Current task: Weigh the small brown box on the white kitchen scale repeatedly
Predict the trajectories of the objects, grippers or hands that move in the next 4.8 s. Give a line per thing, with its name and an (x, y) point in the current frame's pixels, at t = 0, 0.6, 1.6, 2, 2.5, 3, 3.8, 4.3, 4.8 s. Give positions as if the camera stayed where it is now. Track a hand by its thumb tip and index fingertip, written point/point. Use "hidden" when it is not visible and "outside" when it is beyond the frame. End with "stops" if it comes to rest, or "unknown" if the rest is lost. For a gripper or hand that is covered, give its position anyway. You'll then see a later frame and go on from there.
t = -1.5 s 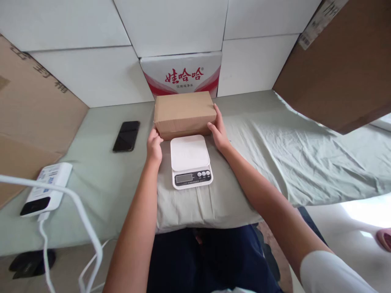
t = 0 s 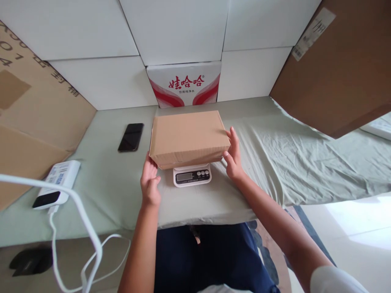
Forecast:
small brown cardboard box: (189, 138) (188, 135) (187, 118) (187, 118) (187, 116) (188, 132) (187, 138) stops
left hand: (161, 177)/(150, 152) (161, 176)/(154, 153) (165, 137)/(164, 126) (160, 135)/(156, 122) (167, 138)/(168, 127) (162, 171)/(157, 150) (162, 178)/(152, 156) (157, 178)/(143, 151) (157, 177)/(146, 152)
right hand: (224, 154)/(230, 128) (223, 152)/(226, 126) (209, 123)/(214, 108) (211, 124)/(216, 108) (208, 125)/(214, 107) (216, 155)/(227, 127) (217, 154)/(224, 129) (226, 152)/(234, 127) (226, 151)/(228, 128)

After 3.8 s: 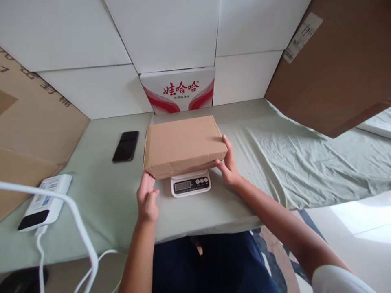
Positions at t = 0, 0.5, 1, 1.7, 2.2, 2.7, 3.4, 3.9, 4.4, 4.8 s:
small brown cardboard box: (184, 146) (185, 146) (185, 146) (186, 132) (181, 120) (182, 123) (182, 123) (183, 115) (187, 144) (186, 145)
left hand: (158, 189)/(147, 165) (153, 189)/(137, 162) (154, 188)/(141, 162) (158, 177)/(151, 153) (162, 147)/(161, 134) (138, 137)/(133, 129) (158, 143)/(157, 130) (161, 149)/(160, 129) (160, 188)/(157, 166) (159, 187)/(155, 165)
right hand: (215, 161)/(221, 135) (224, 159)/(231, 132) (224, 158)/(225, 133) (227, 149)/(227, 123) (204, 129)/(207, 113) (231, 119)/(237, 110) (209, 127)/(209, 112) (211, 127)/(217, 105) (219, 165)/(228, 138) (217, 162)/(223, 137)

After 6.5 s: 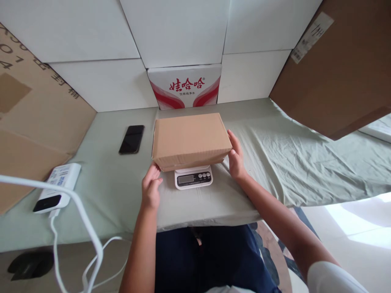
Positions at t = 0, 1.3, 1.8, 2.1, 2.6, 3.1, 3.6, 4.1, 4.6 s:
small brown cardboard box: (191, 141) (187, 119) (187, 119) (187, 119) (188, 118) (188, 118) (192, 142) stops
left hand: (161, 178)/(159, 158) (164, 137)/(163, 127) (163, 135)/(162, 126) (165, 138)/(167, 129) (165, 137)/(167, 128) (161, 157)/(157, 136) (163, 181)/(158, 157) stops
right hand: (230, 151)/(227, 131) (212, 122)/(215, 109) (217, 120)/(214, 112) (214, 121)/(211, 112) (212, 123)/(212, 110) (218, 140)/(226, 114) (222, 161)/(228, 134) (222, 158)/(226, 134) (232, 153)/(235, 130)

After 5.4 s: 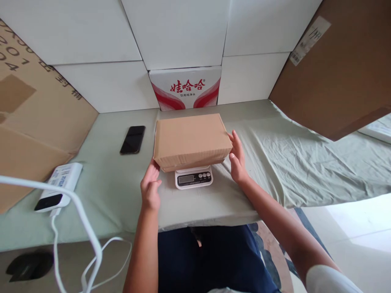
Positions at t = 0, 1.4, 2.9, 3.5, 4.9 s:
small brown cardboard box: (192, 142) (188, 120) (192, 141) (191, 142) (187, 119)
left hand: (160, 180)/(155, 158) (167, 141)/(167, 130) (163, 181)/(160, 160) (155, 181)/(148, 156) (165, 142)/(165, 131)
right hand: (230, 156)/(232, 132) (209, 125)/(213, 111) (220, 161)/(228, 135) (242, 150)/(252, 128) (210, 126)/(211, 112)

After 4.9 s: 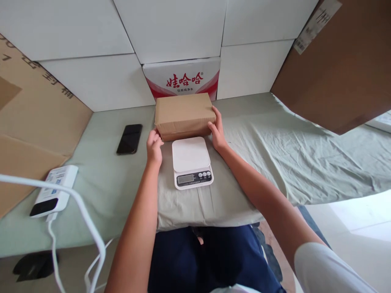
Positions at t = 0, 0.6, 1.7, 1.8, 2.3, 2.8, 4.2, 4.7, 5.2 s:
small brown cardboard box: (185, 116) (185, 117) (188, 134) (190, 140) (188, 140) (188, 140) (188, 140) (188, 132) (185, 114)
left hand: (163, 141)/(163, 129) (147, 137)/(142, 124) (159, 182)/(153, 158) (162, 186)/(156, 163) (160, 183)/(154, 159) (143, 185)/(126, 159) (146, 185)/(132, 158) (156, 175)/(151, 150) (165, 135)/(165, 125)
right hand: (209, 123)/(210, 107) (232, 113)/(242, 101) (220, 158)/(235, 125) (222, 160)/(237, 130) (219, 160)/(231, 131) (252, 140)/(265, 117) (242, 140)/(248, 120) (229, 149)/(228, 121) (207, 120)/(209, 106)

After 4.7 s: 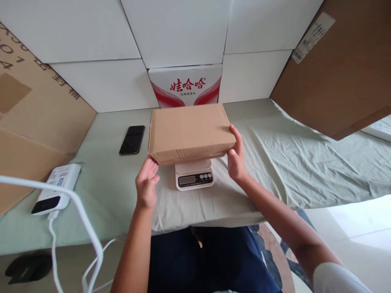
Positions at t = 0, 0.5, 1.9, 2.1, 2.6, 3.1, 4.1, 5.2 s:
small brown cardboard box: (191, 133) (187, 117) (188, 118) (188, 118) (188, 114) (193, 140) stops
left hand: (158, 174)/(154, 151) (167, 137)/(167, 126) (150, 128)/(166, 122) (152, 128)/(167, 122) (153, 130)/(165, 121) (148, 181)/(162, 157) (138, 181)/(148, 153) (114, 186)/(130, 158)
right hand: (230, 151)/(229, 125) (209, 123)/(211, 109) (212, 122)/(214, 108) (210, 123)/(214, 108) (211, 123)/(219, 104) (222, 161)/(232, 133) unknown

